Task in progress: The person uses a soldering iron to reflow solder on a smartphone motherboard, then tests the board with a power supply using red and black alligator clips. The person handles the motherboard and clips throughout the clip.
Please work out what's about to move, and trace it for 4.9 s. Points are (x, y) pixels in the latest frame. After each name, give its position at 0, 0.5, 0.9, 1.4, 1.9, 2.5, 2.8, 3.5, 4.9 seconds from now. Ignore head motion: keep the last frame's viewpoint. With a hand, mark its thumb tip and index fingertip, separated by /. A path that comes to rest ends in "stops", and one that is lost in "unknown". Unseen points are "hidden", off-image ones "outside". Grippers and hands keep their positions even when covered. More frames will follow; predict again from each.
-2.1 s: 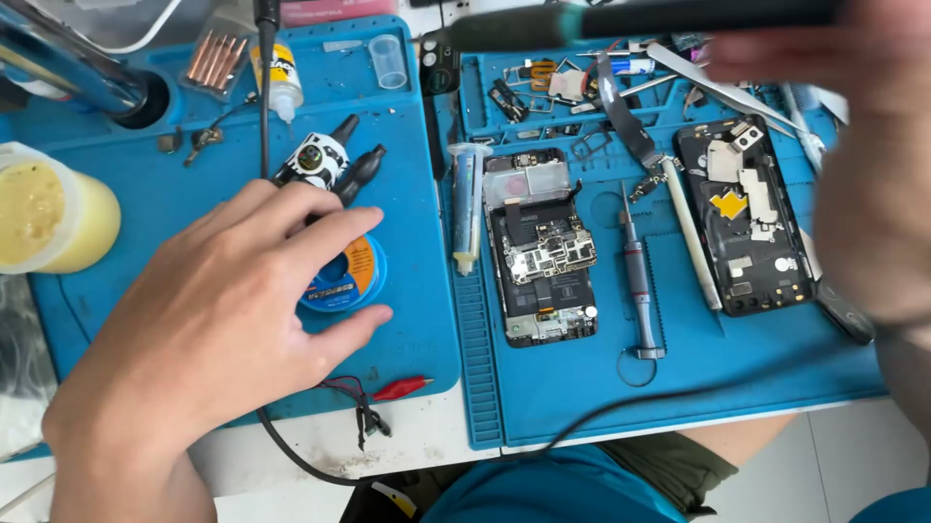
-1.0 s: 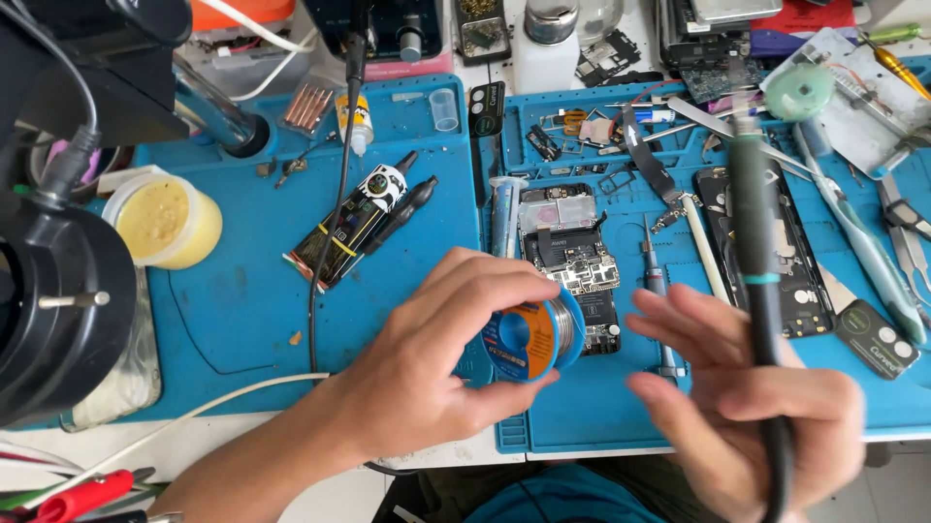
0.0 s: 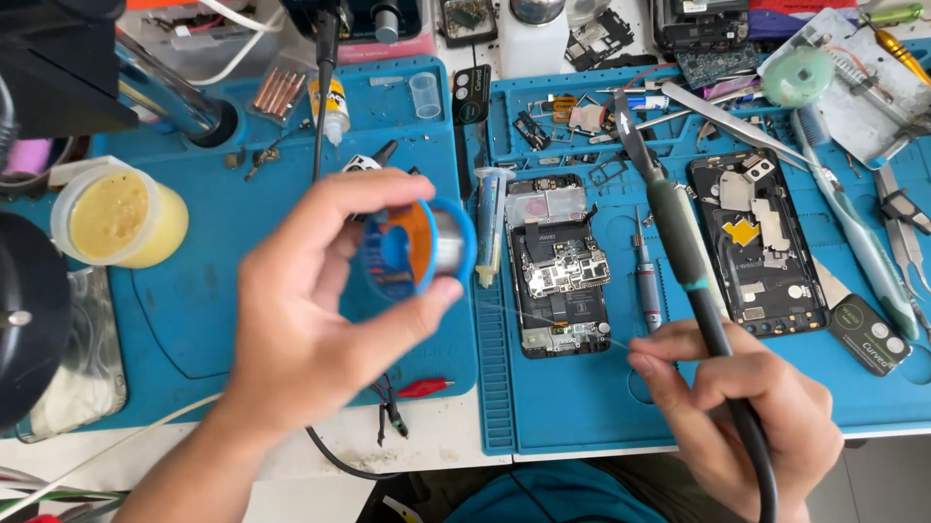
blue and orange solder wire spool: (419, 250) (386, 310) (370, 297) stops
soldering iron with green grip: (687, 261) (706, 280) (701, 265) (781, 264) (718, 368) (689, 363) (685, 363) stops
left hand: (454, 293)/(431, 200) (379, 357)/(426, 289) (627, 355)/(619, 333) (542, 319)/(552, 274) (553, 311)/(557, 285) (559, 302)/(552, 301) (557, 290)/(547, 300) (564, 303)/(546, 317) (556, 297)/(542, 318)
right hand: (640, 366)/(701, 406) (688, 369)/(721, 402) (679, 358)/(709, 390) (779, 412)/(801, 326) (686, 375)/(716, 362) (657, 372)/(680, 369) (652, 370)/(677, 364) stops

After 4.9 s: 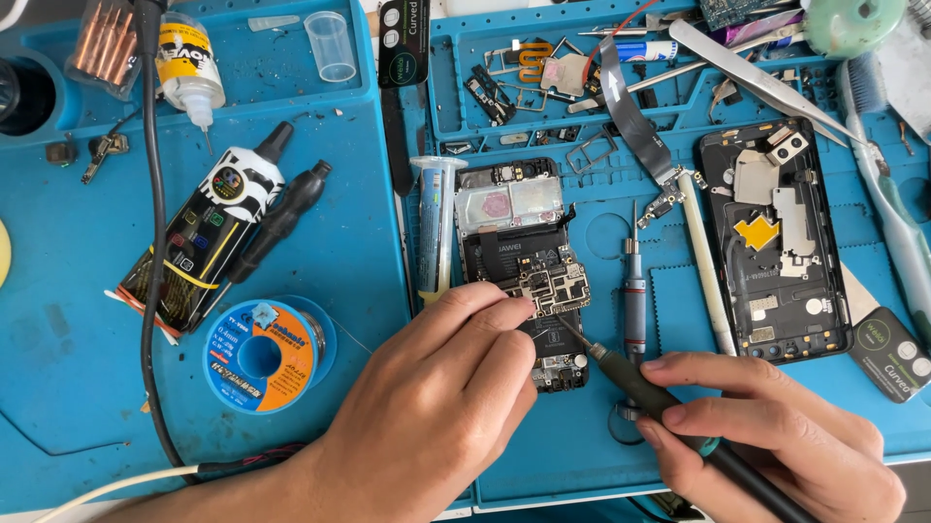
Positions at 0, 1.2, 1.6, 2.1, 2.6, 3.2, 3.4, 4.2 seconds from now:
left hand: (518, 347)/(499, 376) (520, 349)/(500, 371) (523, 347)/(501, 373) (522, 349)/(504, 378) (532, 343)/(513, 373) (539, 328)/(521, 369) (540, 328)/(525, 367) (567, 338)/(533, 360)

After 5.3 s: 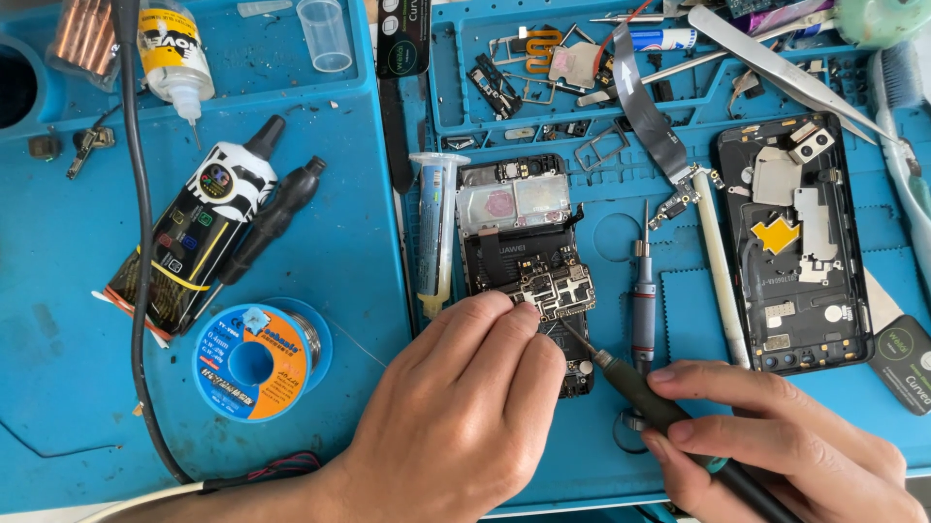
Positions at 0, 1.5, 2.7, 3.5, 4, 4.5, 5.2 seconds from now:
soldering iron with green grip: (676, 429) (677, 429) (681, 452) (683, 439) stops
smartphone motherboard: (551, 292) (551, 292) (541, 304) stops
left hand: (556, 346)/(536, 362) (558, 346)/(534, 365) (520, 365)/(513, 381) (531, 363)/(518, 374) (532, 364)/(522, 370) (530, 365)/(524, 360) (530, 362)/(525, 362)
right hand: (646, 442)/(664, 430) (646, 446)/(663, 429) (650, 469)/(670, 433) (648, 455)/(674, 427) (647, 452)/(673, 421) stops

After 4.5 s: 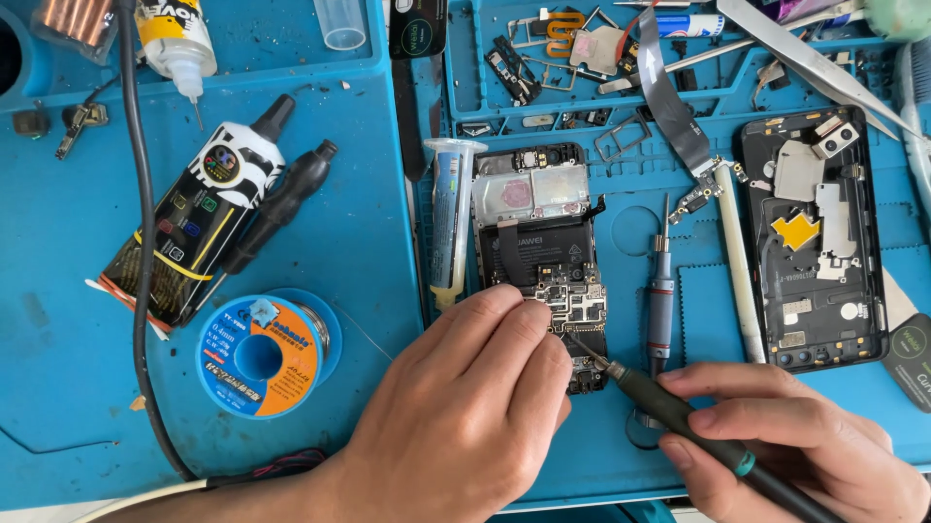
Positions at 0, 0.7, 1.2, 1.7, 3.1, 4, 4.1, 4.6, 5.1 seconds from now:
soldering iron with green grip: (701, 431) (702, 433) (701, 435) (703, 435) (702, 434) (703, 434) (703, 434) (720, 438) (750, 427)
right hand: (665, 442)/(692, 418) (664, 444)/(693, 421) (664, 446)/(689, 424) (663, 451)/(688, 424) (662, 450)/(689, 425) (661, 449)/(690, 428) (662, 448)/(690, 427) (682, 454)/(712, 422) (716, 442)/(755, 410)

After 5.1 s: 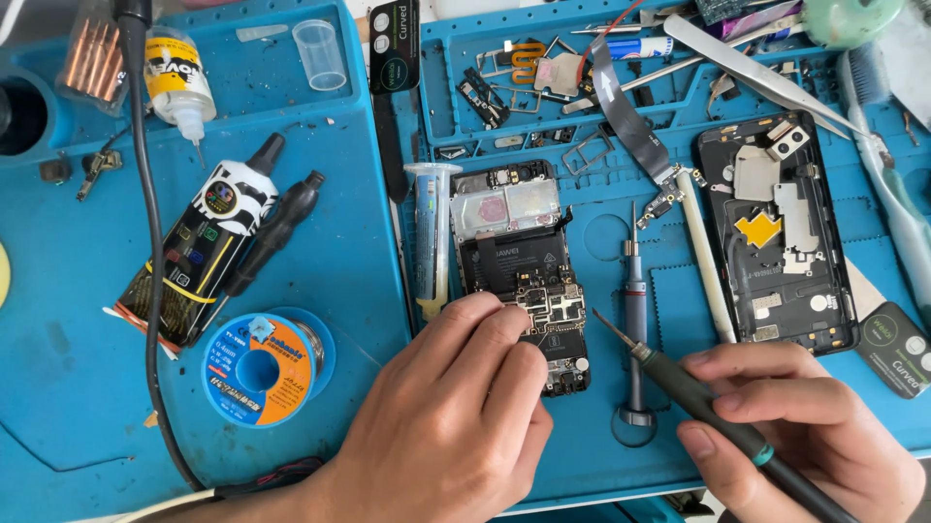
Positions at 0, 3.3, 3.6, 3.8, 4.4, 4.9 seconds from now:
soldering iron with green grip: (723, 418) hidden (923, 25) (811, 397) (697, 469) (689, 463)
smartphone motherboard: (545, 305) (547, 332) stops
left hand: (522, 379)/(527, 363) outside/(429, 457) outside outside (515, 418)/(511, 400) (502, 410)/(508, 399)

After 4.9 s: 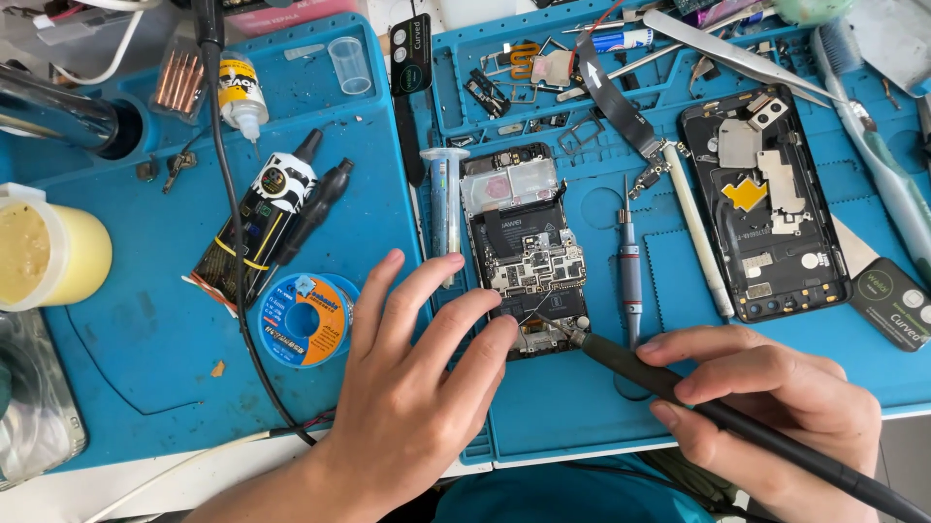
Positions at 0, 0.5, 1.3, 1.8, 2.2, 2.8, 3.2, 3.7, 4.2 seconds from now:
soldering iron with green grip: (676, 389) (677, 391) (677, 393) (725, 362) (693, 288) (681, 276) stops
left hand: (504, 341)/(508, 330) (504, 338)/(508, 330) (503, 339)/(508, 329) (506, 316)/(506, 311) (514, 304)/(510, 295) (503, 290)/(491, 300) (500, 297)/(492, 292) (499, 293)/(495, 291) (502, 296)/(499, 288)
right hand: (654, 412)/(681, 399) (654, 413)/(680, 399) (653, 412)/(681, 403) (715, 393)/(729, 365) (685, 328)/(675, 296) (679, 306)/(670, 281) (685, 306)/(675, 280) (687, 311)/(676, 285) (685, 312)/(674, 288)

